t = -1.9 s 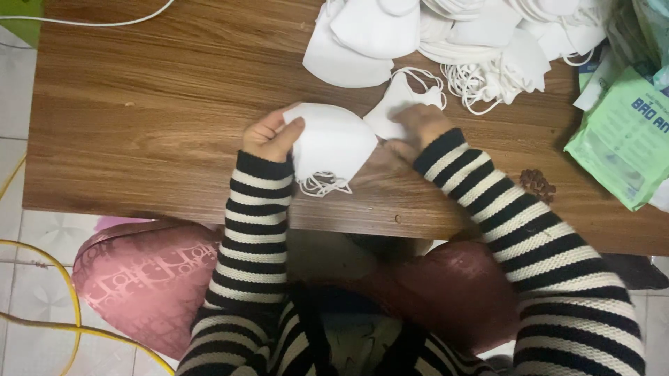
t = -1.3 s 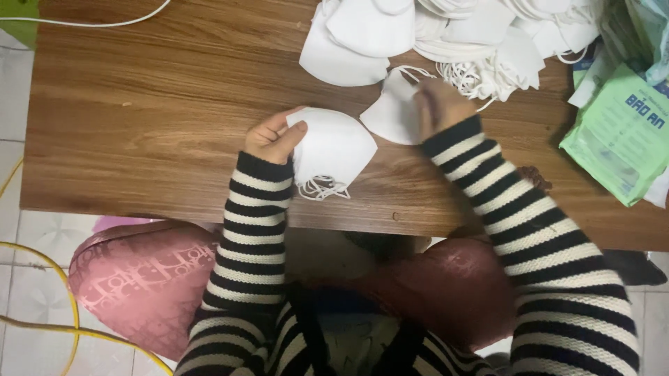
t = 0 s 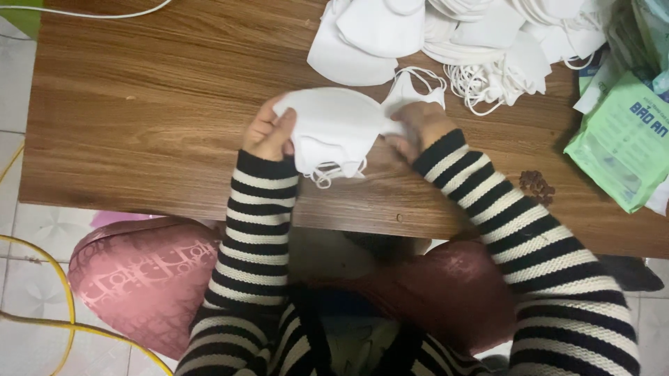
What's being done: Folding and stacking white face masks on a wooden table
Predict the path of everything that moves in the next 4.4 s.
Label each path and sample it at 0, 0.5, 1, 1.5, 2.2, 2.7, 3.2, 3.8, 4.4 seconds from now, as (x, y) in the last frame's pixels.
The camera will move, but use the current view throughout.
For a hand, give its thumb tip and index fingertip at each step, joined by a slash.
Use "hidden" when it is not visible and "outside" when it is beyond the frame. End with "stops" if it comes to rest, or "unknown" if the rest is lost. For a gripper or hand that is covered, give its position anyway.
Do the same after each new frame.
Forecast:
stack of white masks: (329, 131) (341, 145) (327, 143) (321, 145) (342, 152) (360, 169) (326, 135) (322, 134) (359, 169)
white face mask: (406, 99) (404, 103) (396, 109) (397, 107) (421, 103) (370, 167) hidden hidden hidden
white face mask: hidden hidden hidden hidden hidden (405, 107) (405, 107) (401, 120) (369, 172)
left hand: (290, 111)/(288, 90) (313, 124)/(303, 100) (299, 121)/(294, 108) (294, 122)/(289, 113) (317, 132)/(319, 119) (342, 136)/(344, 119) (299, 116)/(294, 104) (291, 113)/(291, 104) (342, 142)/(346, 128)
right hand: (386, 136)/(394, 112) (397, 130)/(398, 124) (394, 137)/(397, 125) (391, 142)/(396, 130) (470, 82)/(461, 74) (374, 138)/(379, 131) (387, 149)/(393, 119) (421, 103)/(420, 100) (367, 140)/(372, 132)

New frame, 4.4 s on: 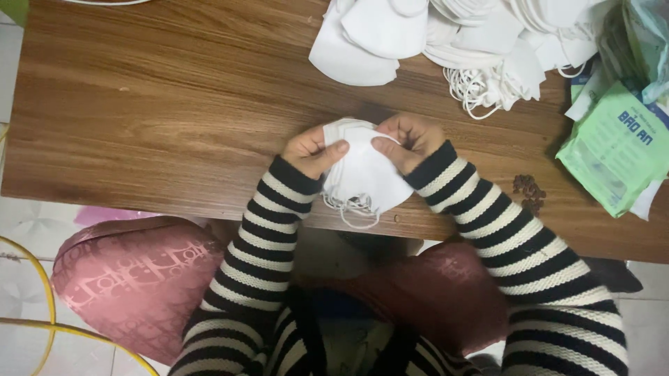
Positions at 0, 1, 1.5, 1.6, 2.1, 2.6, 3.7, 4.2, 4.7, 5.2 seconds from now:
stack of white masks: (363, 169) (335, 147) (329, 136) (335, 135) (369, 154) (364, 156) (361, 169) (352, 159) (353, 156) (352, 149)
stack of white masks: (386, 26) outside (428, 112) (427, 121) (434, 106) stops
stack of white masks: hidden hidden hidden hidden hidden hidden hidden hidden (417, 115) (433, 131)
white face mask: hidden hidden hidden hidden hidden (415, 114) (366, 164) hidden hidden hidden
left hand: (348, 142)/(352, 128) (310, 124)/(313, 110) (300, 114)/(294, 101) (308, 113)/(302, 102) (348, 130)/(346, 121) (346, 131)/(346, 121) (347, 140)/(348, 136) (328, 130)/(327, 132) (328, 128)/(330, 125) (322, 122)/(329, 122)
right hand: (372, 141)/(376, 133) (402, 44)/(406, 11) (466, 102)/(452, 77) (448, 108)/(437, 86) (417, 121)/(427, 98) (419, 121)/(430, 101) (366, 153)/(373, 139) (416, 122)/(431, 100) (413, 126)/(428, 112) (431, 124)/(442, 100)

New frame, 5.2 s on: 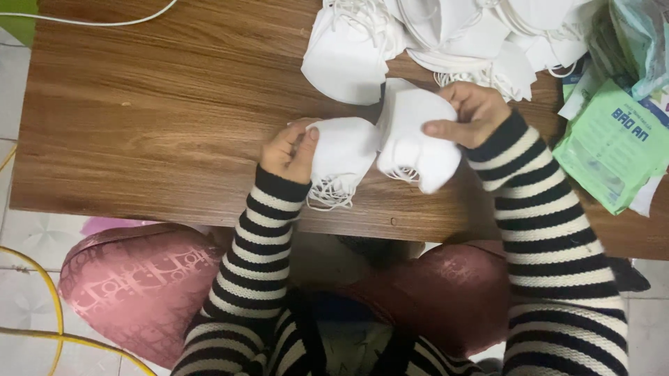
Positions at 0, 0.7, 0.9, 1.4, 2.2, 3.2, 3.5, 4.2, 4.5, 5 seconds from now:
stack of white masks: (339, 155) (305, 129) stops
stack of white masks: (421, 136) (370, 172) (365, 166) (359, 167) (352, 168) (364, 174) (366, 172) (344, 165) (366, 173) (357, 167)
white face mask: hidden hidden hidden (408, 121) (433, 157) (378, 168) (373, 169) hidden hidden hidden
white face mask: hidden hidden hidden hidden hidden hidden hidden (392, 166) (376, 171) hidden
left hand: (312, 130)/(318, 130) (349, 144)/(358, 139) (341, 143)/(350, 143) (335, 139)/(343, 141) (322, 137)/(330, 136) (338, 144)/(349, 143) (335, 146)/(344, 144) (327, 134)/(338, 137) (333, 138)/(343, 140) (335, 147)/(340, 143)
right hand: (419, 128)/(429, 105) (370, 160)/(377, 149) (388, 121)/(391, 121) (410, 126)/(426, 105) (446, 129)/(445, 108) (379, 143)/(384, 131) (375, 143)/(381, 134) (390, 141)/(393, 130) (373, 144)/(379, 137) (393, 115)/(399, 111)

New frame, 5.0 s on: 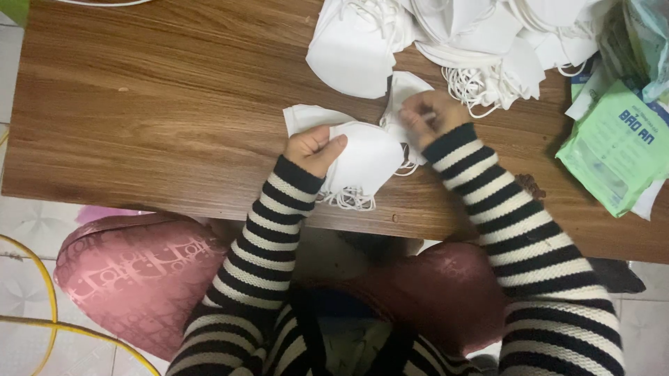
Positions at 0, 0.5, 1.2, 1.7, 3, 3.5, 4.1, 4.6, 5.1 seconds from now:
stack of white masks: (361, 162) (351, 156) (350, 163) (374, 175) (361, 159) (361, 172) (366, 169) (354, 169) (377, 174)
white face mask: hidden (409, 118) (411, 169) (383, 175) hidden hidden hidden hidden hidden
white face mask: hidden hidden hidden hidden (450, 126) (392, 164) (383, 161) (400, 172) (387, 174)
left hand: (339, 141)/(344, 138) (331, 130)/(335, 126) (346, 136)/(351, 134) (359, 144)/(365, 139) (339, 134)/(347, 126) (348, 138)/(357, 129) (349, 138)/(359, 133) (343, 136)/(352, 130) (367, 154)/(368, 138)
right hand: (399, 110)/(405, 106) (405, 128)/(428, 88) (402, 147)/(406, 132) (376, 149)/(382, 141) (475, 101)/(475, 89) (388, 139)/(392, 126) (386, 137)/(394, 126) (390, 154)/(397, 145) (378, 151)/(384, 144)

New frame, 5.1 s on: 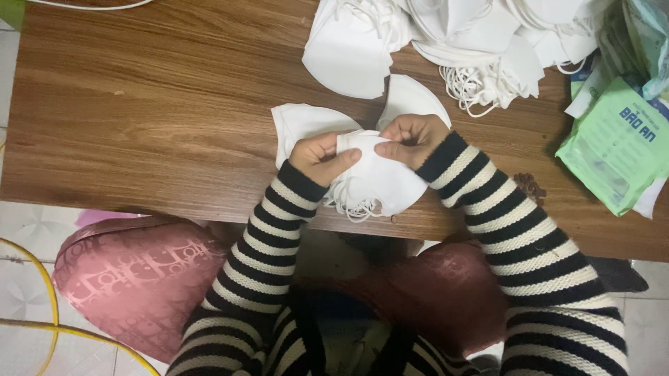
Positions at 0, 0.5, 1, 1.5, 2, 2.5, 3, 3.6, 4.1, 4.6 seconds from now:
stack of white masks: (374, 174) (359, 159) (352, 156) (358, 159) (365, 165) (370, 165) (368, 163) (363, 160) (370, 167) (369, 161)
white face mask: hidden (409, 115) (411, 115) (438, 111) (383, 161) (379, 161) hidden hidden hidden hidden
white face mask: hidden hidden hidden hidden hidden hidden (411, 117) (439, 142) (383, 167) hidden
left hand: (364, 154)/(365, 138) (338, 132)/(339, 119) (329, 130)/(331, 116) (336, 134)/(341, 120) (347, 136)/(351, 124) (354, 143)/(354, 126) (349, 143)/(346, 121) (346, 136)/(347, 117) (354, 147)/(354, 129) (346, 142)/(339, 113)
right hand: (376, 151)/(382, 144) (416, 125)/(429, 93) (413, 128)/(431, 103) (451, 104)/(465, 92) (382, 150)/(388, 143) (381, 129)/(387, 125) (411, 128)/(424, 102) (439, 136)/(446, 98) (374, 156)/(380, 141) (418, 117)/(436, 92)

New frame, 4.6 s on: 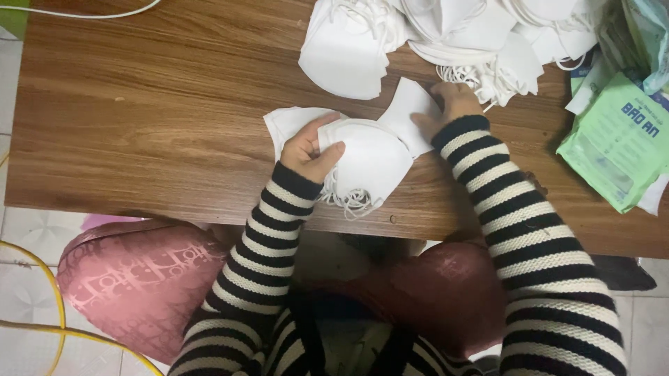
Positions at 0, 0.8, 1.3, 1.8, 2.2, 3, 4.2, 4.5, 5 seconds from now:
stack of white masks: (342, 52) (342, 52) (342, 52) (336, 54) (335, 59) (408, 105) stops
stack of white masks: (366, 163) (361, 161) (360, 168) (359, 166) (359, 167) (360, 171) (354, 172) (364, 172) (354, 165)
white face mask: (410, 115) (433, 112) (363, 164) hidden hidden hidden hidden hidden hidden
white face mask: hidden hidden hidden hidden hidden hidden (362, 169) (371, 170) (408, 230)
left hand: (342, 144)/(336, 115) (335, 143)/(346, 136) (344, 142)/(345, 136) (337, 140)/(337, 141) (338, 141)/(338, 141) (337, 145)/(337, 145) (345, 144)/(346, 143) (346, 150)/(348, 149) (355, 154)/(354, 152)
right hand: (416, 118)/(433, 92) (443, 112)/(453, 84) (358, 165)/(362, 133) (355, 83)/(395, 54) (354, 86)/(368, 77) (448, 90)/(450, 77) (384, 191)/(375, 159) (397, 154)/(392, 153) (380, 180)/(378, 175)

